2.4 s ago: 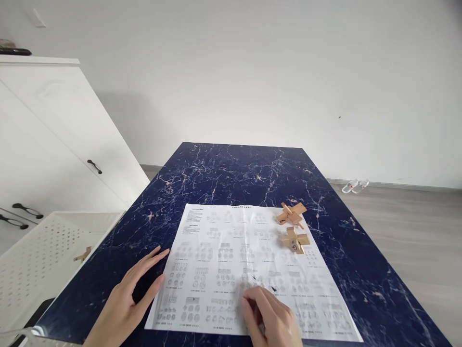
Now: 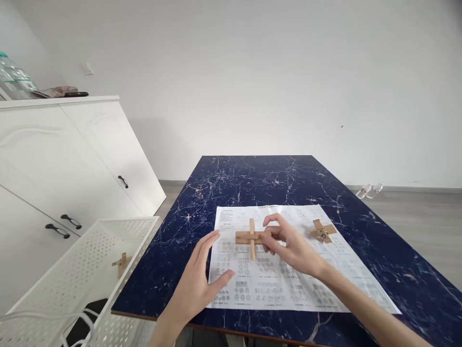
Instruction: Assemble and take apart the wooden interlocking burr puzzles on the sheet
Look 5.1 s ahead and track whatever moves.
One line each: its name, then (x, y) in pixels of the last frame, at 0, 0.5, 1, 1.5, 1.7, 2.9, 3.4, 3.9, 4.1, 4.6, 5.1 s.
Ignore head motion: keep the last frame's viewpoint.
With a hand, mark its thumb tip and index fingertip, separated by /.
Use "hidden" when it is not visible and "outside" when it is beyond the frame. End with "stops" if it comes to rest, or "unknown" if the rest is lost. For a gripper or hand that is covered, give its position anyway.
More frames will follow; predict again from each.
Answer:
left hand: (229, 268)/(221, 235) (258, 261)/(253, 215) (260, 257)/(254, 217) (260, 260)/(255, 215) (259, 248)/(254, 214) (259, 267)/(255, 216) (261, 263)/(252, 213) (263, 265)/(255, 222) (264, 262)/(254, 222) (262, 262)/(254, 224) (263, 257)/(254, 224)
right hand: (263, 232)/(266, 230) (258, 226)/(260, 226) (259, 225)/(260, 229) (261, 228)/(261, 229) (261, 228)/(261, 228) (261, 235)/(257, 238) (261, 231)/(256, 231) (260, 238)/(258, 242) (260, 238)/(257, 240) (262, 234)/(260, 236) (258, 237)/(258, 227)

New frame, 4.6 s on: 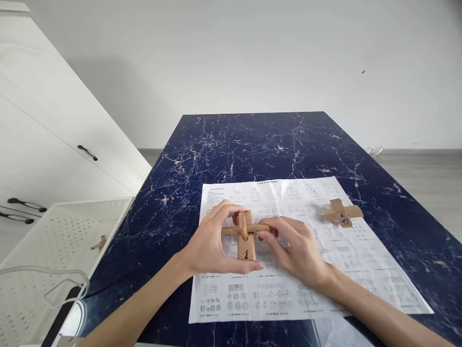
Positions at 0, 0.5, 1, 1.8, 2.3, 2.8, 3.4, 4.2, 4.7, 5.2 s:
flat-slat wooden cross puzzle: (245, 233) (245, 229) (243, 220) (246, 225) (249, 232) (252, 233) (249, 235) (242, 226) (239, 228) (217, 205)
left hand: (262, 272)/(250, 215) (265, 270)/(250, 217) (261, 251)/(244, 204) (263, 255)/(247, 207) (267, 276)/(252, 217) (273, 282)/(255, 215) (263, 231)/(259, 253) (233, 208)/(226, 228) (252, 237)/(247, 217) (235, 209)/(232, 201)
right hand: (261, 230)/(257, 232) (256, 234)/(255, 218) (257, 227)/(254, 222) (262, 225)/(258, 219) (263, 222)/(261, 227) (263, 218)/(262, 220) (268, 222)/(264, 222) (263, 209)/(262, 212) (264, 222)/(253, 214) (263, 221)/(257, 217)

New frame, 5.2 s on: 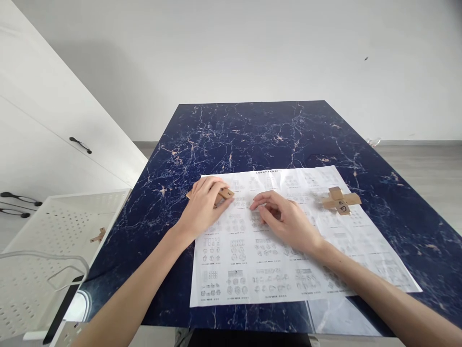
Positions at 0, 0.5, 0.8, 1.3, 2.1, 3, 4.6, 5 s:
flat-slat wooden cross puzzle: (215, 195) (194, 184) (198, 186) stops
square-bar wooden burr puzzle marked G: (340, 200) (340, 200) (340, 200) (340, 200) (340, 200) (305, 202) (254, 210) (247, 217)
left hand: (233, 198)/(230, 191) (218, 187)/(221, 185) (232, 200)/(235, 198) (261, 246)/(263, 247) (263, 249)/(266, 248) (268, 240)/(266, 229) (244, 199)/(264, 204) (237, 193)/(251, 199)
right hand: (261, 210)/(255, 206) (259, 209)/(256, 210) (263, 206)/(258, 208) (270, 202)/(265, 204) (344, 211)/(351, 187) (305, 217)/(313, 195) (263, 222)/(272, 224) (258, 227)/(261, 227)

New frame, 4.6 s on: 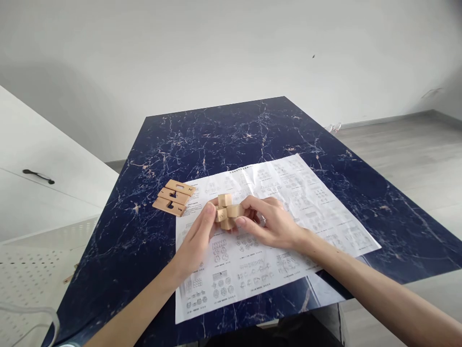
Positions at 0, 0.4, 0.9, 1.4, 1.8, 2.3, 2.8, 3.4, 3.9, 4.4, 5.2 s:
square-bar wooden burr puzzle marked G: (227, 212) (223, 220) (228, 230) (231, 234) (229, 230) (228, 227) (230, 235) (232, 243) (235, 246) (230, 239) (241, 186)
left hand: (212, 204)/(236, 204) (205, 199)/(225, 202) (241, 278)/(232, 200) (248, 267)/(241, 216) (246, 261)/(236, 212) (244, 256)/(236, 208) (250, 265)/(237, 209) (256, 269)/(240, 218) (257, 273)/(241, 221) (253, 273)/(231, 217) (227, 217)/(208, 194)
right hand: (235, 221)/(245, 222) (232, 228)/(236, 227) (234, 237)/(235, 233) (236, 249)/(238, 250) (235, 246)/(246, 246) (234, 241)/(243, 255) (243, 225)/(235, 239) (242, 229)/(230, 238) (242, 230)/(228, 240) (237, 228)/(231, 241) (249, 188)/(256, 200)

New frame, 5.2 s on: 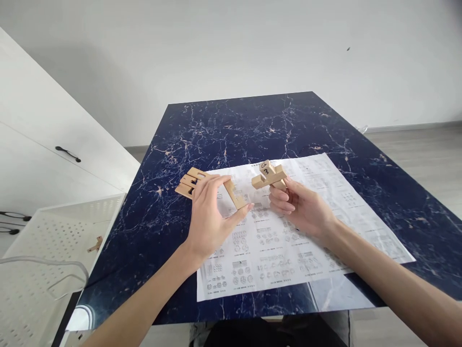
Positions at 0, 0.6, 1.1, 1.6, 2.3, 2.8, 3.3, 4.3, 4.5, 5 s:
square-bar wooden burr puzzle marked G: (269, 176) (266, 183) (260, 198) (258, 199) (257, 200) (251, 197) (247, 193) (236, 201) (237, 201) (225, 198)
notched square wooden bar: (235, 195) (217, 191) (205, 189) stops
left hand: (251, 206)/(235, 181) (247, 204)/(244, 182) (255, 209)/(249, 214) (255, 209)/(251, 214) (254, 211)/(252, 220) (254, 205)/(249, 230) (245, 202)/(235, 218) (248, 205)/(244, 188) (244, 204)/(246, 188) (225, 202)/(239, 188)
right hand: (278, 178)/(283, 192) (278, 180)/(267, 193) (272, 195)/(266, 211) (271, 197)/(265, 212) (269, 201)/(264, 212) (257, 208)/(260, 204) (261, 201)/(266, 203) (274, 199)/(260, 189) (271, 199)/(263, 192) (268, 200)/(260, 195)

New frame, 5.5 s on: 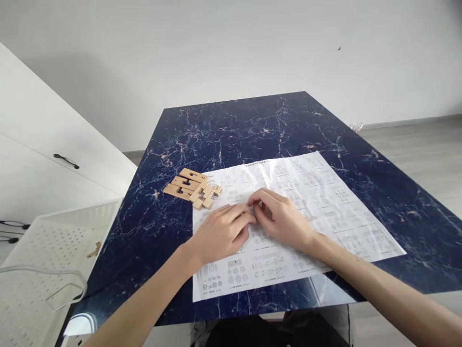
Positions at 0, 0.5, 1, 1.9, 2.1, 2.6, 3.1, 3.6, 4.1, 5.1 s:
flat-slat wooden cross puzzle: (184, 184) (184, 184) (184, 184) (184, 184) (184, 184) (184, 184) (184, 184) (184, 184) (183, 181) (162, 229)
left hand: (247, 224)/(255, 226) (247, 224)/(254, 227) (247, 224)/(253, 227) (248, 224)/(253, 227) (247, 224)/(253, 228) (248, 224)/(253, 228) (247, 224)/(254, 227) (224, 200)/(229, 197) (196, 177)/(198, 174) (167, 219)/(162, 219)

